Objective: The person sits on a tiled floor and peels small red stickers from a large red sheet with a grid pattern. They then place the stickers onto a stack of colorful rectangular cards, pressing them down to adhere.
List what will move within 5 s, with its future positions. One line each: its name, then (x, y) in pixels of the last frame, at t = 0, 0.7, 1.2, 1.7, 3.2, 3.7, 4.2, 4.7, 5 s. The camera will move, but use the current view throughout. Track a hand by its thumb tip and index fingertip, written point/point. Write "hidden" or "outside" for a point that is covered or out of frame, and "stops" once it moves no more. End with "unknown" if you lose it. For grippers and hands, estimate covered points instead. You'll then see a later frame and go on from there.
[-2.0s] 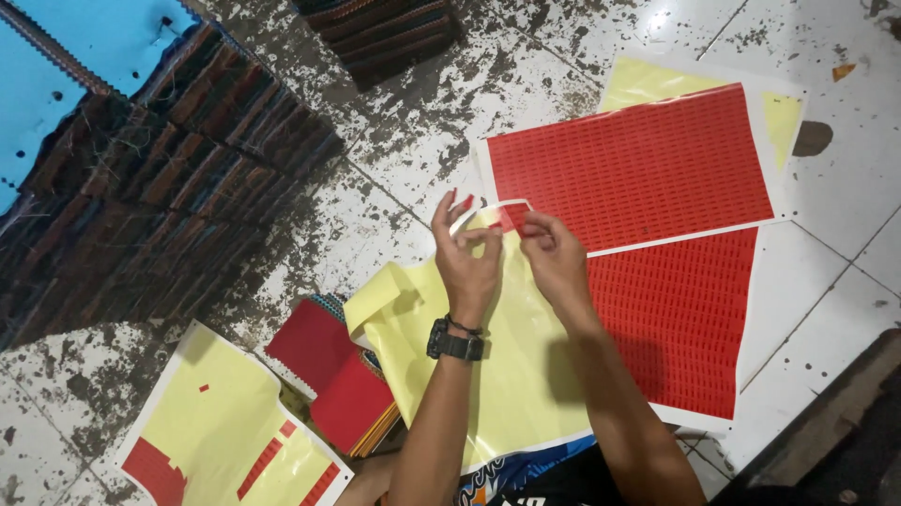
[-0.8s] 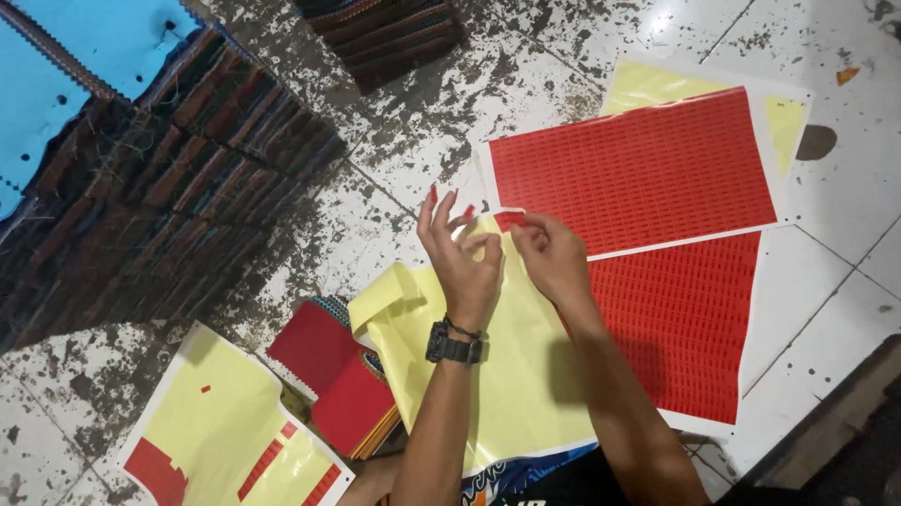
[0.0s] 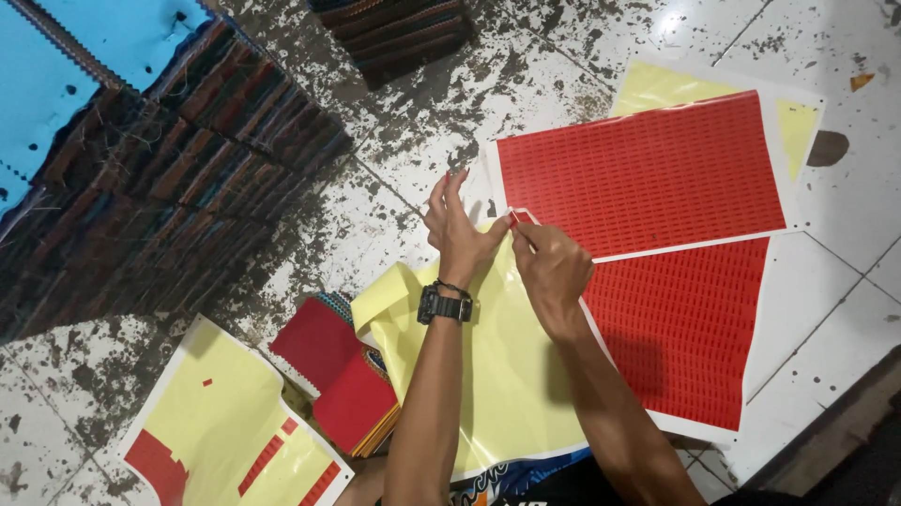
empty yellow backing sheet: (496, 349) (493, 338) (497, 346) (494, 351) (483, 280) stops
left hand: (511, 222)/(467, 173) (475, 194)/(466, 163) (513, 243)/(467, 184) (508, 249)/(462, 195) (308, 308)/(321, 261) (259, 363)/(278, 300) (203, 415)/(226, 348) (178, 416)/(242, 376) (204, 391)/(251, 358)
right hand: (520, 236)/(519, 230) (503, 252)/(508, 244) (527, 225)/(529, 219) (528, 232)/(531, 221) (382, 366)/(377, 340) (355, 406)/(356, 399) (315, 438)/(313, 428) (252, 374)/(248, 368) (261, 354)/(264, 350)

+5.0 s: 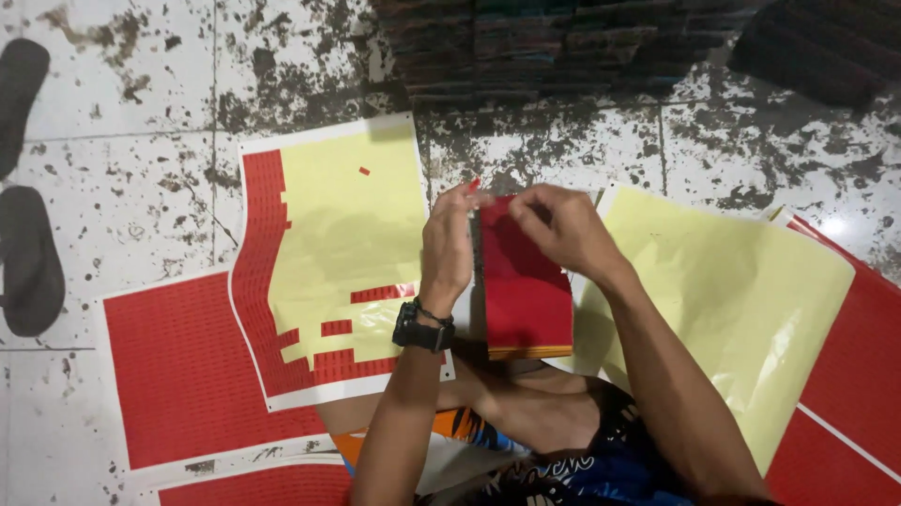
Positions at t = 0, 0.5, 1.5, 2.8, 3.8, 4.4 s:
small red sticker: (503, 216) (484, 206) (487, 204) hidden hidden hidden
left hand: (459, 200)/(496, 206) (484, 230)/(479, 222) (476, 232)/(479, 196) (480, 223)/(481, 222) (483, 229)/(483, 211) (474, 231)/(478, 192)

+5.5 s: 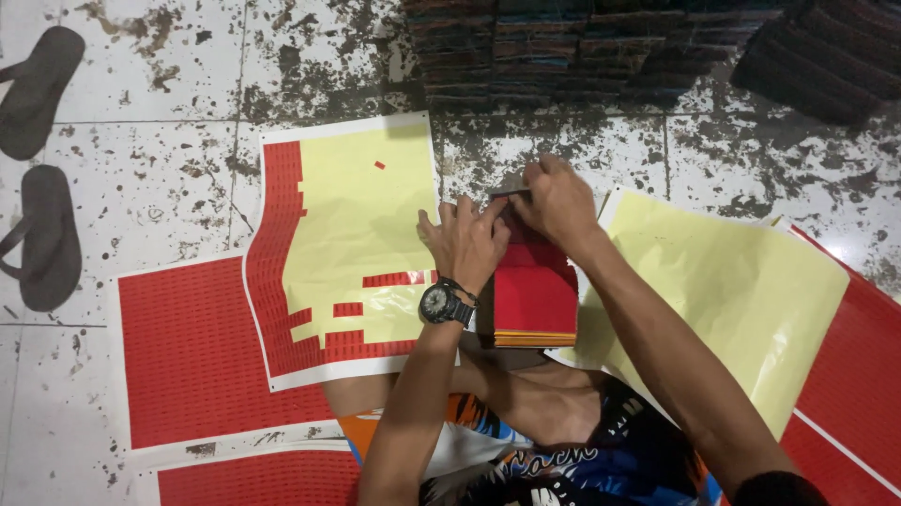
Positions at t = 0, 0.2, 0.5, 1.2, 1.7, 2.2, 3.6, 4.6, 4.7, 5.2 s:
small red sticker: hidden hidden (484, 203) (502, 215) (502, 199) hidden hidden hidden hidden hidden
left hand: (496, 224)/(499, 208) (496, 222)/(499, 203) (472, 209)/(472, 177) (483, 203)/(485, 175) (497, 221)/(495, 216) (495, 224)/(501, 205) (480, 167)/(498, 152) (497, 219)/(492, 212) (497, 218)/(493, 210) (499, 219)/(504, 203)
right hand: (516, 202)/(527, 185) (524, 194)/(523, 191) (525, 206)/(532, 211) (518, 225)/(514, 221) (512, 204)/(512, 206) (513, 209)/(531, 202) (515, 236)/(510, 220) (509, 208)/(507, 209) (510, 207)/(508, 208) (524, 204)/(520, 182)

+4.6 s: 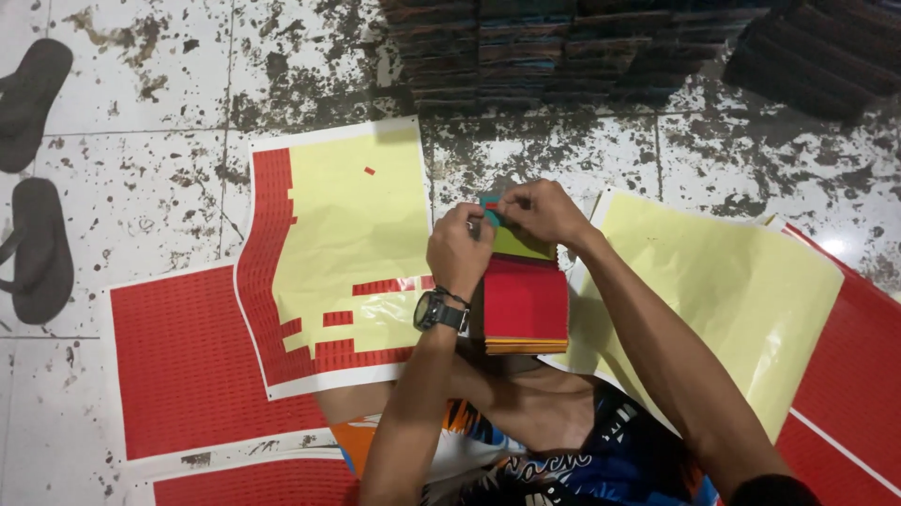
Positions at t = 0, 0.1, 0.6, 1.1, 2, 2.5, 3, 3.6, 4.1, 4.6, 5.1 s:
small red sticker: hidden hidden hidden hidden hidden hidden hidden hidden hidden (508, 220) (491, 207)
left hand: (487, 225)/(482, 217) (487, 224)/(483, 215) (489, 225)/(493, 208) (465, 195)/(463, 176) (484, 168)/(512, 154) (488, 229)/(483, 223) (486, 230)/(490, 217) (481, 228)/(486, 204) (482, 166)/(504, 154) (478, 199)/(479, 196) (487, 229)/(480, 222)
right hand: (499, 213)/(497, 214) (501, 212)/(499, 212) (514, 208)/(510, 186) (512, 240)/(514, 231) (495, 239)/(493, 239) (501, 211)/(505, 215) (497, 213)/(509, 213) (514, 202)/(519, 209) (512, 241)/(503, 232) (517, 218)/(513, 221) (499, 205)/(509, 210)

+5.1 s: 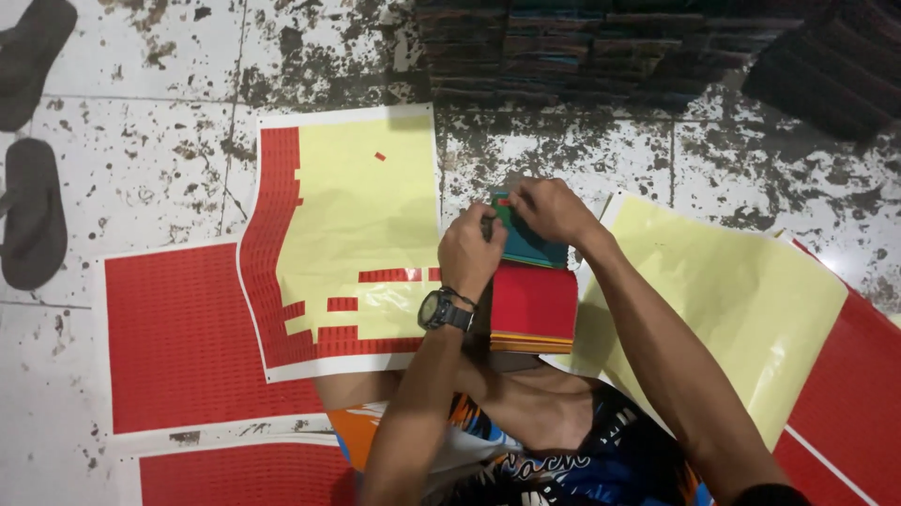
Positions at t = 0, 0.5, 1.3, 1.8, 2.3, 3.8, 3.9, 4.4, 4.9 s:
left hand: (499, 224)/(493, 217) (501, 230)/(503, 212) (505, 226)/(508, 218) (489, 212)/(498, 206) (505, 216)/(497, 208) (498, 238)/(513, 210) (513, 237)/(493, 201) (514, 266)/(485, 244) (517, 261)/(487, 236)
right hand: (513, 200)/(522, 207) (518, 206)/(529, 183) (534, 233)/(536, 224) (532, 268)/(500, 192) (541, 238)/(521, 186) (529, 353)/(526, 324) (529, 350)/(524, 323) (567, 253)/(575, 244) (564, 255)/(581, 236)

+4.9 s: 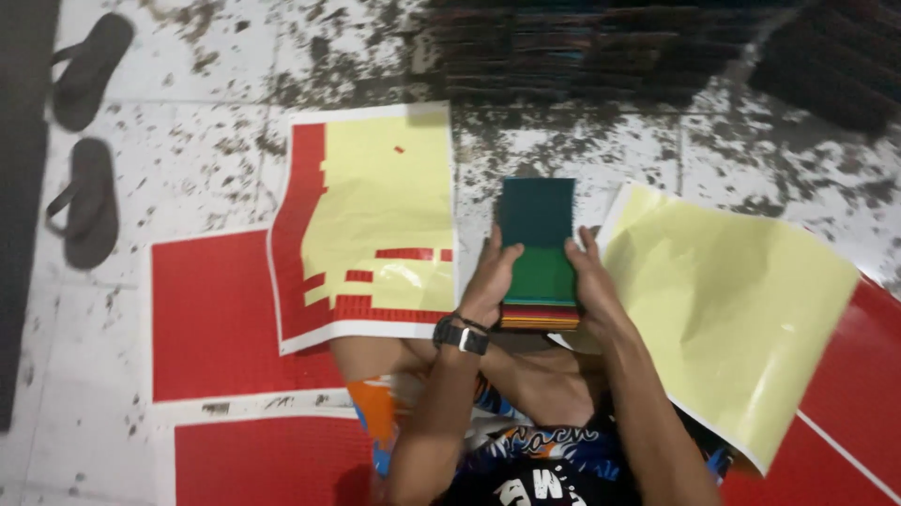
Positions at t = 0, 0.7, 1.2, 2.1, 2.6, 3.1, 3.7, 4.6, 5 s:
stack of colorful swatch cards: (538, 253) (515, 263) stops
partly used yellow and red sticker sheet: (366, 225) (366, 225) (366, 259) (357, 265) (359, 266) (373, 253) (366, 255) (370, 250) (371, 249)
small red sticker: hidden hidden hidden hidden hidden hidden (421, 339) (401, 305) (402, 307)
left hand: (521, 245)/(495, 225) (371, 338)/(384, 302) (364, 380)/(369, 361) (427, 366)/(428, 335) (423, 356)/(423, 331) (426, 360)/(428, 321) (425, 352)/(401, 307) (423, 364)/(395, 297) (416, 347)/(383, 294)
right hand: (565, 235)/(583, 222) (457, 312)/(452, 300) (433, 366)/(432, 336) (436, 361)/(441, 352) (433, 362)/(435, 337) (442, 366)/(442, 360) (434, 362)/(436, 335) (444, 343)/(446, 341) (435, 345)/(445, 322)

